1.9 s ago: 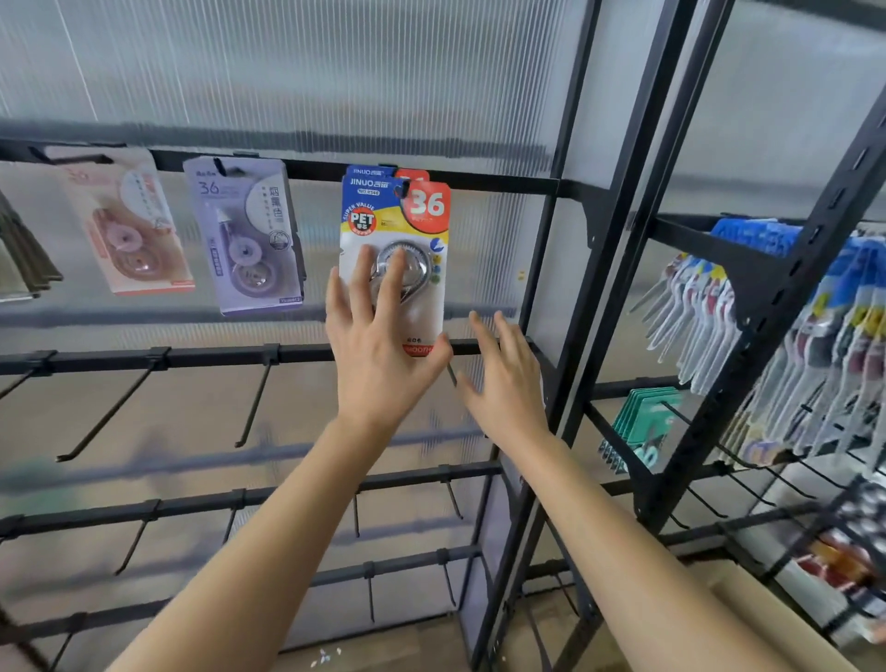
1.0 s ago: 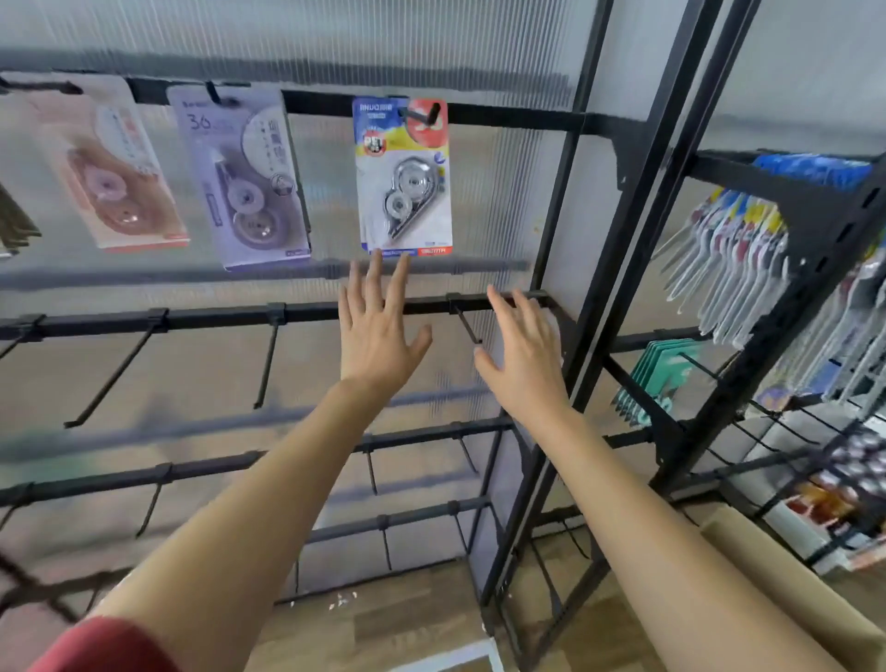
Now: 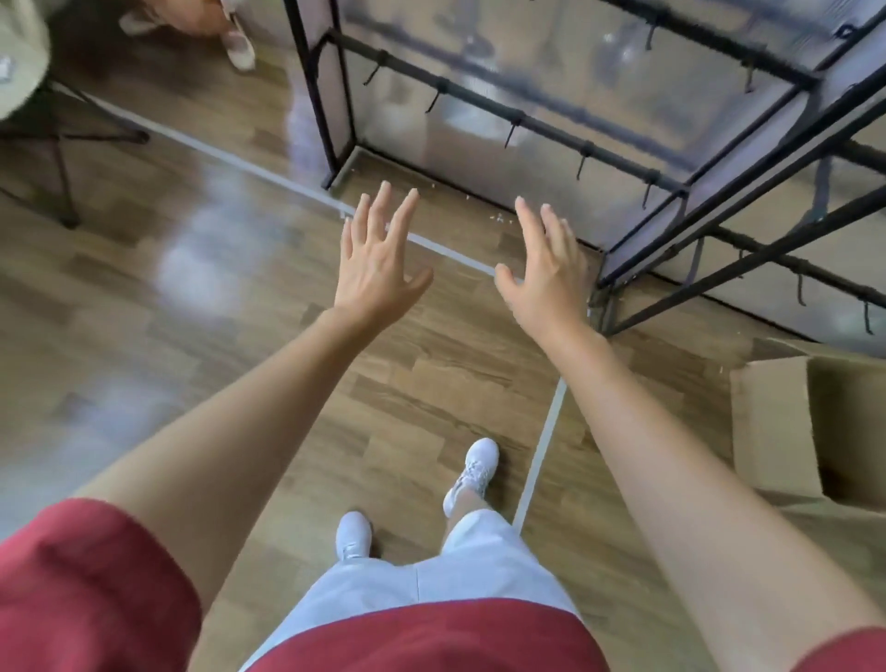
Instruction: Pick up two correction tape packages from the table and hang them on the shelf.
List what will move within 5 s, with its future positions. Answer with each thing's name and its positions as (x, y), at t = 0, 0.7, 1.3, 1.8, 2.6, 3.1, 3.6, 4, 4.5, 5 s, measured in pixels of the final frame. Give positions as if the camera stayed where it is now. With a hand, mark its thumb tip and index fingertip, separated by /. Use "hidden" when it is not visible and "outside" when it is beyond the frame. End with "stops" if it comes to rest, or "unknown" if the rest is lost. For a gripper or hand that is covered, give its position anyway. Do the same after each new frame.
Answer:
left hand: (424, 264)/(410, 189) (6, 515)/outside outside outside outside outside outside outside outside outside
right hand: (501, 259)/(524, 197) (80, 461)/(39, 394) outside outside outside outside outside outside outside outside

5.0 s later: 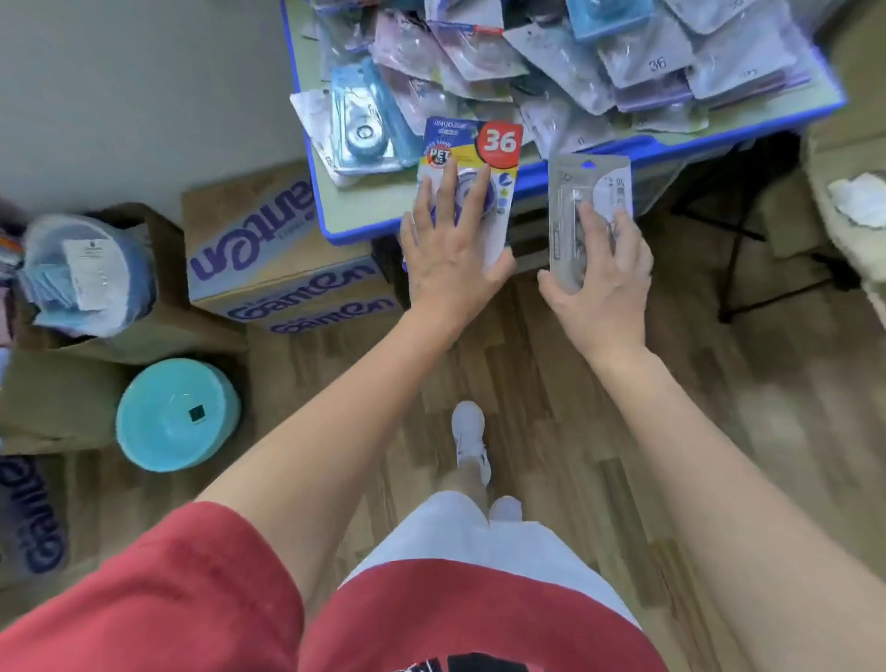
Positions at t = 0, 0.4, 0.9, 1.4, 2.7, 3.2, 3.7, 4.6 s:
blue and red correction tape package with blue dispenser: (467, 194) (589, 410) outside outside hidden hidden hidden hidden
gray-green correction tape package: (591, 224) (694, 483) outside outside hidden hidden hidden hidden
left hand: (504, 249)/(478, 169) (599, 472)/(610, 397) outside outside unknown
right hand: (543, 270)/(589, 204) (625, 496)/(702, 469) outside outside unknown

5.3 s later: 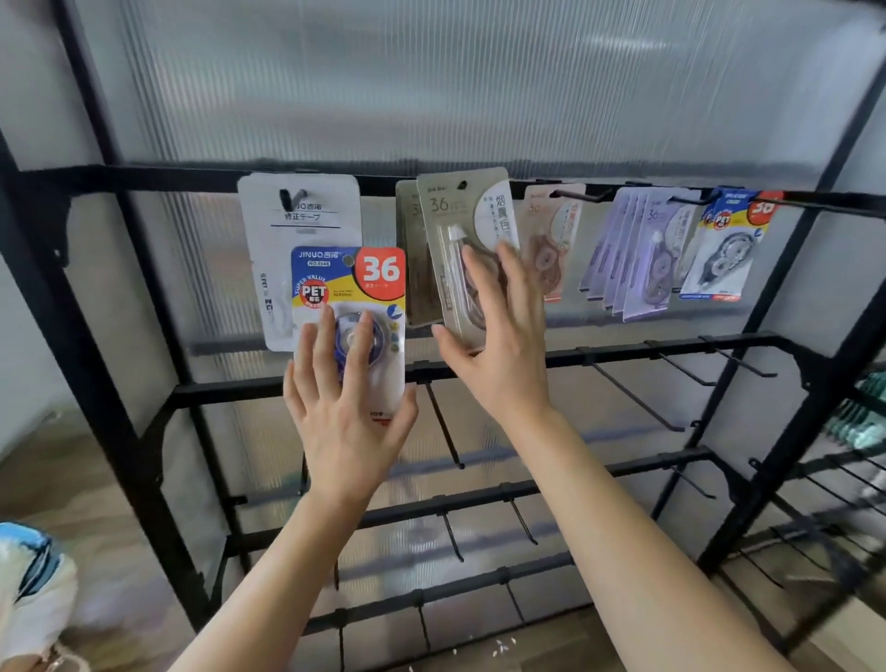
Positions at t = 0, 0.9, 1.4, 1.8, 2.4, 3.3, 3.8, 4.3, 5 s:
blue and red correction tape package with blue dispenser: (349, 333) (414, 356) (737, 375) outside outside (842, 262) (754, 243) (769, 250) hidden
gray-green correction tape package: (472, 256) (449, 266) (449, 266) (449, 266) (449, 266) (449, 266) (449, 266) (449, 266) hidden
left hand: (408, 379)/(361, 315) (463, 408)/(430, 337) (753, 435)/(714, 359) outside outside/(883, 268) (833, 302)/(818, 240) (749, 290)/(740, 233) (753, 391)/(742, 343) outside
right hand: (438, 319)/(469, 255) (496, 365)/(515, 302) (793, 441)/(828, 376) outside (846, 407)/(882, 354) (825, 392)/(834, 341) (776, 366)/(802, 318) (780, 442)/(785, 391) outside

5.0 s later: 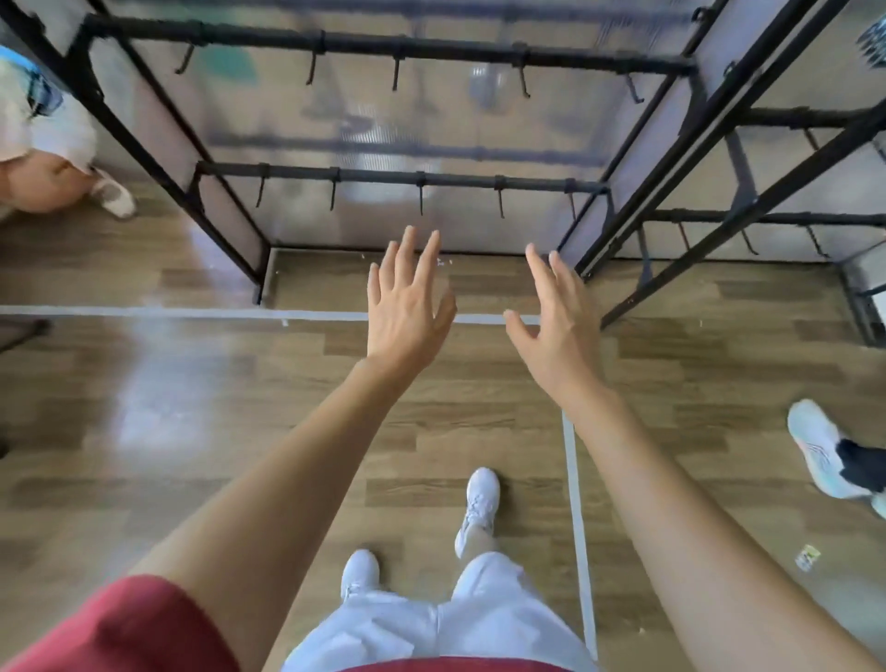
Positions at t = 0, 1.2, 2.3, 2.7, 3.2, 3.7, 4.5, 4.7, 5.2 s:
left hand: (444, 290)/(429, 229) outside unknown
right hand: (508, 307)/(532, 246) outside unknown

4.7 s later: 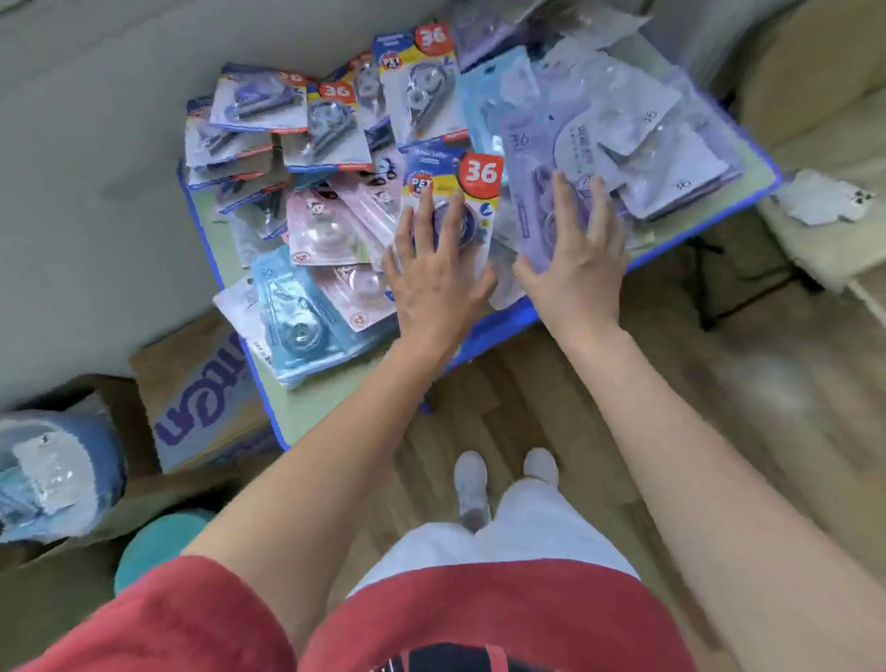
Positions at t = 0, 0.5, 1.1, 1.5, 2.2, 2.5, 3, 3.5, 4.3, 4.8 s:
blue and red correction tape package with blue dispenser: (448, 216) (675, 429) outside outside outside outside hidden hidden hidden hidden
purple correction tape package: (556, 183) (810, 504) outside outside outside hidden hidden hidden hidden hidden
left hand: (486, 264)/(452, 191) (691, 485)/(697, 410) outside outside outside outside unknown
right hand: (522, 256)/(563, 174) (741, 541)/(827, 510) outside outside outside unknown

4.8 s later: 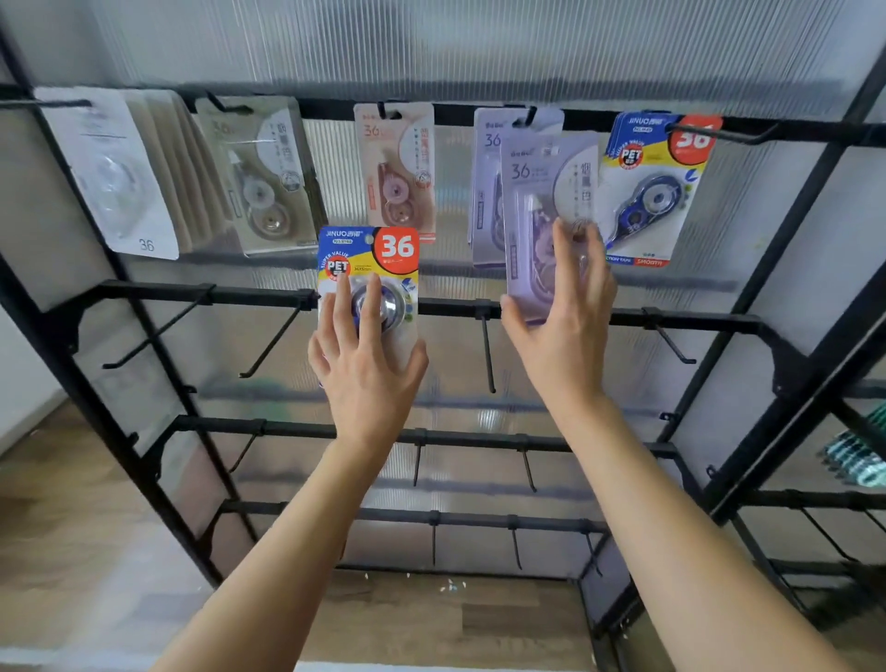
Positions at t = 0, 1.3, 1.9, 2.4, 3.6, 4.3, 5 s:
blue and red correction tape package with blue dispenser: (368, 303) (435, 289) (740, 238) (764, 219) (662, 195) (673, 190) hidden
purple correction tape package: (552, 224) (516, 189) (516, 189) (516, 189) (516, 189) (516, 189) hidden
left hand: (416, 343)/(369, 280) (485, 334)/(443, 259) (760, 313)/(726, 218) (790, 284)/(758, 187) (683, 245)/(660, 172) (601, 354)/(594, 295) outside
right hand: (509, 295)/(558, 234) (560, 345)/(593, 279) (644, 388)/(661, 348) (644, 398)/(646, 390) (671, 363)/(697, 307) (628, 418)/(642, 360) outside

